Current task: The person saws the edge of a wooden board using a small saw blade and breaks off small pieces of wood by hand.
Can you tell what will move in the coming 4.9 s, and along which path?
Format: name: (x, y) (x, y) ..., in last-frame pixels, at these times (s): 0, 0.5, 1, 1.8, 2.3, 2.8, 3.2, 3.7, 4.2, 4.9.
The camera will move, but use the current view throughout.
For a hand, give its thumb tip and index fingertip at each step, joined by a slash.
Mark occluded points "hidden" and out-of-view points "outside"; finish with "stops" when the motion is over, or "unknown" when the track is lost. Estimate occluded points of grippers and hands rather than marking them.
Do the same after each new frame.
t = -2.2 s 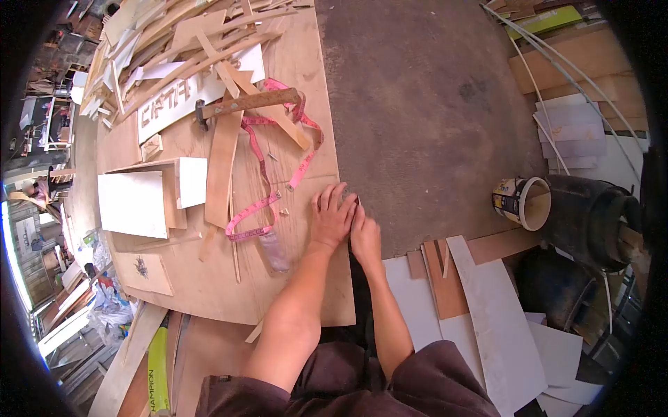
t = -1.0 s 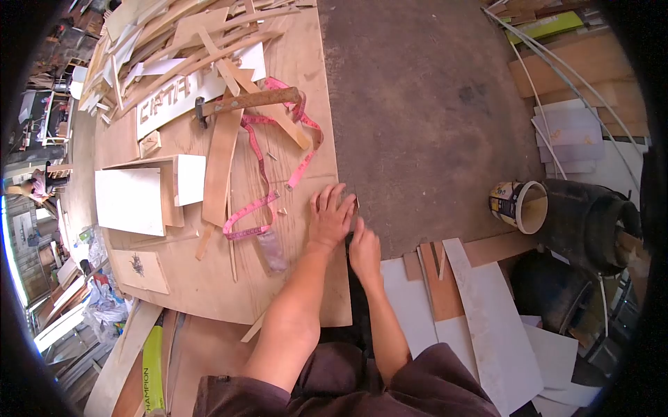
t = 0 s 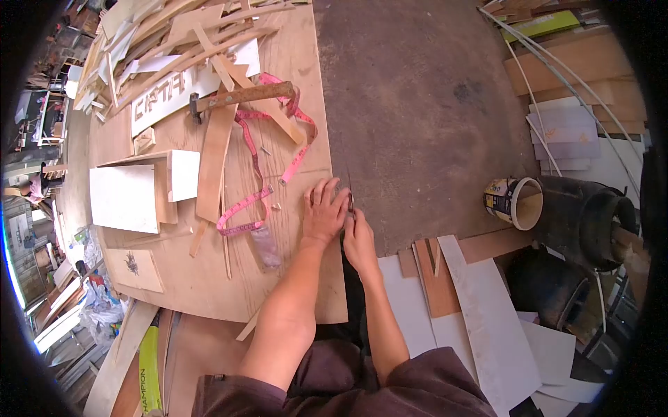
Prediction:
red hacksaw blade: (351, 198) (351, 196) (349, 189) (353, 204) (350, 191) (355, 215) (353, 211) (351, 194) (355, 212) (354, 212)
right hand: (352, 214)/(349, 217) (354, 226)/(357, 228) (349, 233)/(357, 198) (351, 248)/(360, 214) (348, 237)/(358, 201) (354, 270)/(364, 233) (352, 263)/(360, 226) (351, 242)/(358, 204) (354, 266)/(363, 229) (354, 266)/(364, 229)

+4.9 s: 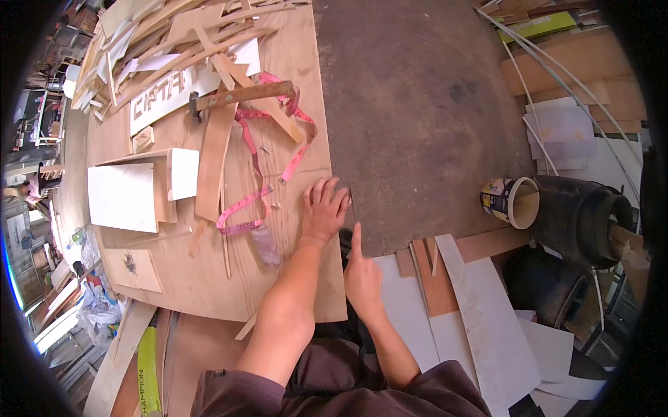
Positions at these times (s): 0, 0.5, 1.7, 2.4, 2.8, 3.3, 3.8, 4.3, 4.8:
red hacksaw blade: (354, 210) (349, 185) (353, 200) (353, 199) (356, 211) (353, 192) (354, 213) (354, 198) (354, 199)
right hand: (354, 263)/(363, 227) (350, 228)/(357, 192) (355, 244)/(362, 207) (353, 245)/(362, 208) (357, 255)/(365, 220) (348, 231)/(359, 195) (353, 265)/(361, 228) (351, 243)/(361, 208) (351, 243)/(361, 209)

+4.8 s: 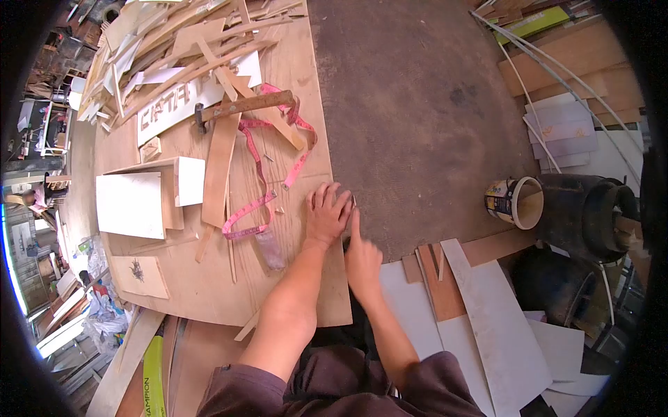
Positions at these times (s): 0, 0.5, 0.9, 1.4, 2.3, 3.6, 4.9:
right hand: (354, 246)/(362, 211) (354, 266)/(363, 229) (354, 251)/(359, 216) (351, 241)/(360, 205) (353, 263)/(366, 228) (354, 254)/(361, 218) (352, 235)/(359, 198)

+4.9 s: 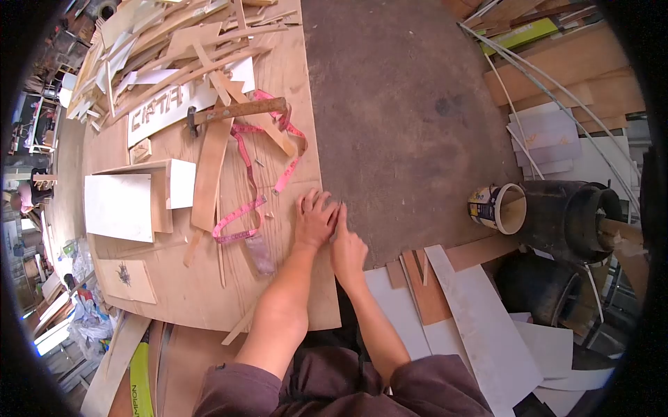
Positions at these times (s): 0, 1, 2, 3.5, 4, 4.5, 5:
red hacksaw blade: (342, 200) (344, 220) (346, 221) (336, 203) (343, 214) stops
long thin wooden strip: (238, 327) (238, 329) (235, 327) (332, 206) (246, 339) stops
right hand: (341, 239)/(348, 203) (345, 269)/(351, 232) (345, 263)/(352, 228) (347, 221)/(345, 225) (346, 225)/(338, 233) (348, 228)/(341, 246) (349, 226)/(342, 246)

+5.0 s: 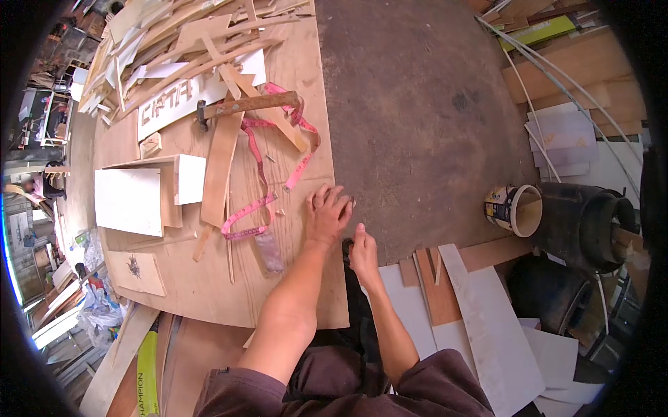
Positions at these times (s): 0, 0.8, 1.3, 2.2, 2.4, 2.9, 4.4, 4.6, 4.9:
red hacksaw blade: (357, 213) (355, 207) (358, 220) (351, 196) (352, 199) (354, 200) (362, 221) (356, 207) (356, 204)
right hand: (361, 226)/(353, 246) (358, 220)/(351, 238) (362, 233)/(356, 254) (354, 201)/(351, 216) (361, 210)/(357, 226) (357, 203)/(354, 221) (368, 227)/(363, 246) (359, 207)/(355, 225) (359, 204)/(358, 222)

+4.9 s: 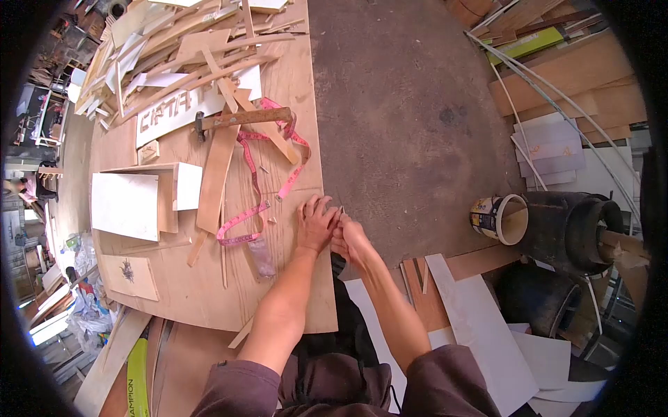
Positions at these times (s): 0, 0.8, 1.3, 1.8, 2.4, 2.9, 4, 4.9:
red hacksaw blade: (343, 213) (351, 264) (288, 336) (292, 317) (340, 324) (364, 315) (414, 252) (385, 274)
long thin wooden strip: (240, 335) (230, 370) (181, 375) (183, 374) (187, 373) (196, 353) (378, 321) (357, 236)
left hand: (338, 215)/(334, 213) (304, 300)/(292, 286) (251, 357)/(239, 344) (253, 354)/(244, 340) (267, 361)/(260, 343) (303, 349)/(301, 335) (390, 311)/(399, 307) (356, 247)/(355, 227)
right hand: (346, 212)/(345, 229) (353, 295)/(336, 301) (276, 363)/(270, 347) (272, 342)/(273, 332) (314, 333)/(310, 325) (348, 330)/(337, 325) (405, 296)/(398, 289) (391, 261)/(379, 258)

